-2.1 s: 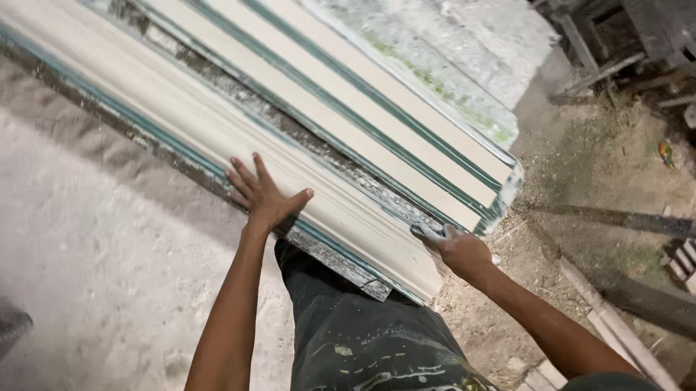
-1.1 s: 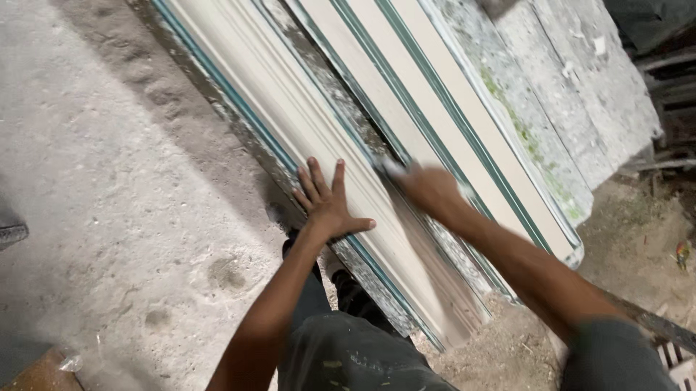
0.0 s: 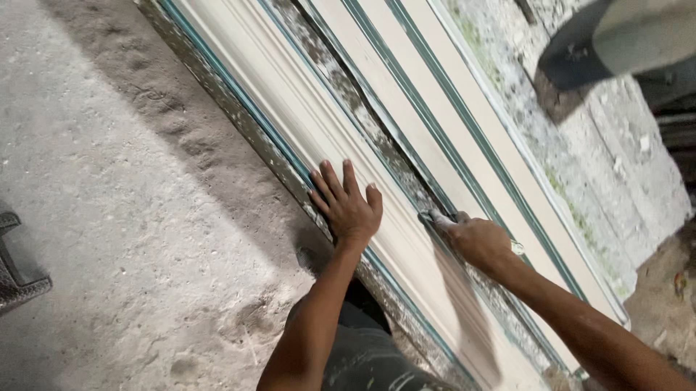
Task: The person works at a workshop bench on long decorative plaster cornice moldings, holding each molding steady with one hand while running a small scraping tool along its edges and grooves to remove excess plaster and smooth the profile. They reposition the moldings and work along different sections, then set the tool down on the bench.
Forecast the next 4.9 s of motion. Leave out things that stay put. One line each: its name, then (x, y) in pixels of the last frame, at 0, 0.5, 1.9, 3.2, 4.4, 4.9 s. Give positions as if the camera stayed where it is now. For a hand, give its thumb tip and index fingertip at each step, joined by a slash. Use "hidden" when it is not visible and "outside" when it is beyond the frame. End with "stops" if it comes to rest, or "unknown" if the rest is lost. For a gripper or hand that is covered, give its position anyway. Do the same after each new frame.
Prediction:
small metal scraping tool with white handle: (444, 222) (404, 167) outside outside outside outside
left hand: (368, 184)/(343, 160) (376, 195)/(351, 170) outside outside outside outside
right hand: (444, 222)/(428, 206) (407, 167)/(392, 151) outside outside outside outside

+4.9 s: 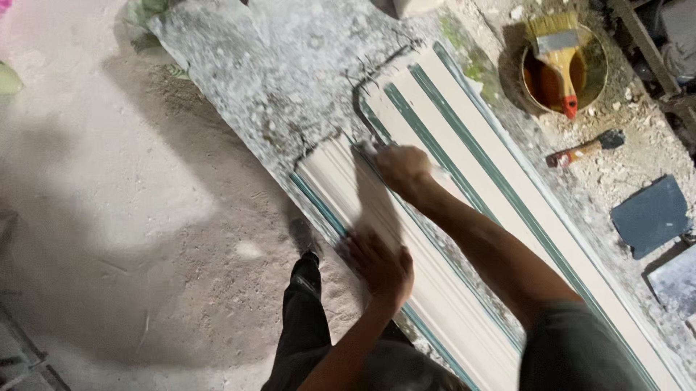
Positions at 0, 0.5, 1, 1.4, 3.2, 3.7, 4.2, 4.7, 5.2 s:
small metal scraping tool with white handle: (375, 153) (391, 172) (365, 154) (413, 222) (285, 262) (290, 252) (302, 255) (311, 238) (315, 213)
left hand: (402, 245)/(368, 227) (344, 161)/(332, 148) (337, 162)/(325, 154) (330, 160)/(326, 147) (282, 51)/(290, 33) outside (272, 199)/(282, 193) (286, 182)/(294, 174) (290, 174)/(297, 164)
right hand: (397, 173)/(394, 163) (411, 186)/(405, 179) (379, 166)/(376, 152) (410, 231)/(406, 202) (269, 263)/(289, 256) (277, 260)/(303, 250) (294, 263)/(312, 246) (304, 243)/(308, 225) (320, 222)/(327, 221)

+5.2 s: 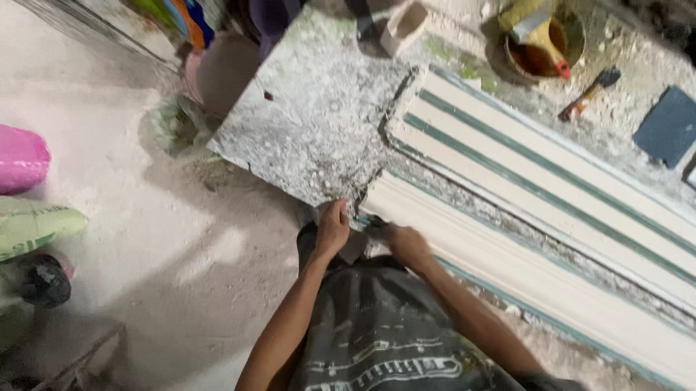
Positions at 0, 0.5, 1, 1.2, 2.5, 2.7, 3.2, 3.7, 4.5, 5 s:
small metal scraping tool with white handle: (376, 228) (363, 215) (358, 220) (368, 235) (358, 243) (350, 251) (353, 243) (355, 244) (359, 233) (364, 231)
left hand: (346, 205)/(347, 195) (347, 210)/(350, 193) (349, 200)/(363, 192) (359, 206)/(366, 203) (357, 237)/(362, 234) (354, 237)/(362, 230) (358, 230)/(366, 221) (362, 231)/(364, 225) (361, 229)/(360, 225) (364, 224)/(366, 224)
right hand: (384, 234)/(388, 230) (375, 228)/(377, 226) (369, 228)/(367, 224) (368, 243)/(377, 231) (357, 242)/(346, 256) (355, 243)/(355, 252) (356, 240)/(353, 250) (363, 235)/(359, 245) (359, 227)/(362, 236) (366, 222)/(366, 234)

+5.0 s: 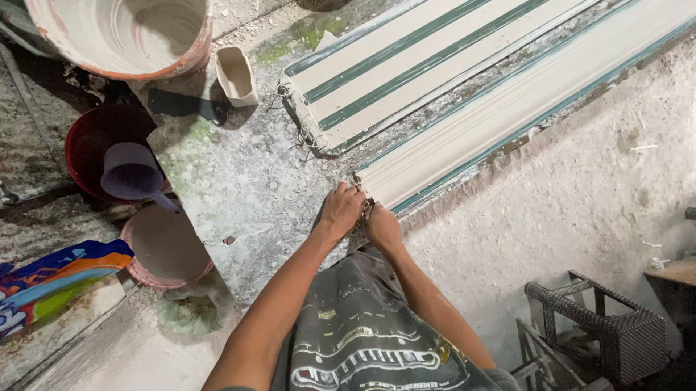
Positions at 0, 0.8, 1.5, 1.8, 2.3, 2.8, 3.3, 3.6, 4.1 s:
small metal scraping tool with white handle: (370, 206) (385, 216) (371, 188) (376, 187) (370, 185) (370, 183) (388, 197) (397, 201) (384, 213)
left hand: (363, 200)/(363, 198) (364, 195)/(357, 198) (365, 191)/(364, 191) (368, 191)/(367, 191) (368, 192)/(367, 192) (365, 197)/(367, 194) (370, 188)/(371, 188) (374, 188)/(376, 190) (386, 191)/(380, 189)
right hand: (363, 200)/(372, 205) (384, 213)/(386, 215) (363, 188)/(374, 181) (367, 184)/(373, 178) (363, 186)/(376, 171) (352, 175)/(364, 170) (380, 190)/(387, 195) (391, 191)/(393, 194) (377, 212)/(385, 210)

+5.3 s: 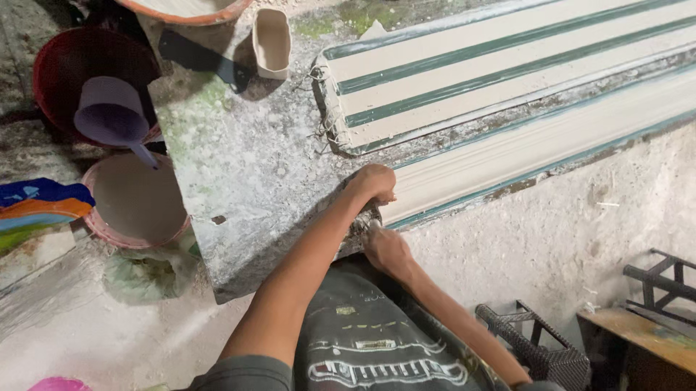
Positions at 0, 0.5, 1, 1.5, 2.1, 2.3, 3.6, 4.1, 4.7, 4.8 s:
small metal scraping tool with white handle: (372, 228) (376, 241) (379, 254) (371, 259) (348, 231) (338, 202) (446, 213) (547, 177) (399, 224) (423, 212)
left hand: (390, 202)/(381, 197) (387, 200)/(382, 193) (381, 192)/(378, 193) (366, 189)/(375, 174) (317, 206)/(309, 204) (331, 206)/(324, 175) (400, 208)/(407, 187) (400, 208)/(405, 180) (407, 202)/(406, 188) (409, 213)/(407, 203)
right hand: (363, 230)/(370, 225) (355, 208)/(360, 207) (371, 263)/(377, 241) (359, 260)/(363, 238) (343, 247)/(346, 216) (340, 222)/(341, 198) (463, 190)/(455, 195) (570, 155)/(554, 157) (417, 210)/(412, 211) (437, 200)/(426, 203)

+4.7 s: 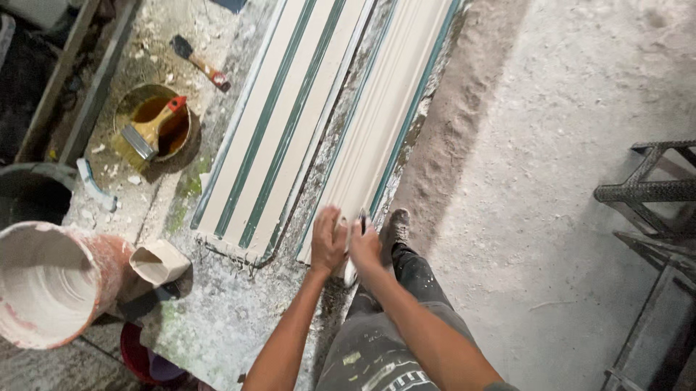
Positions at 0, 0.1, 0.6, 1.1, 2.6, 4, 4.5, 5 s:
small metal scraping tool with white handle: (359, 237) (370, 208) (411, 106) outside outside outside outside outside
left hand: (343, 219)/(340, 206) (354, 224)/(354, 214) (393, 129)/(389, 118) (442, 45)/(433, 33) (418, 26)/(411, 11) outside outside outside
right hand: (357, 216)/(363, 215) (365, 191)/(369, 197) (408, 73)/(406, 82) outside outside outside outside outside

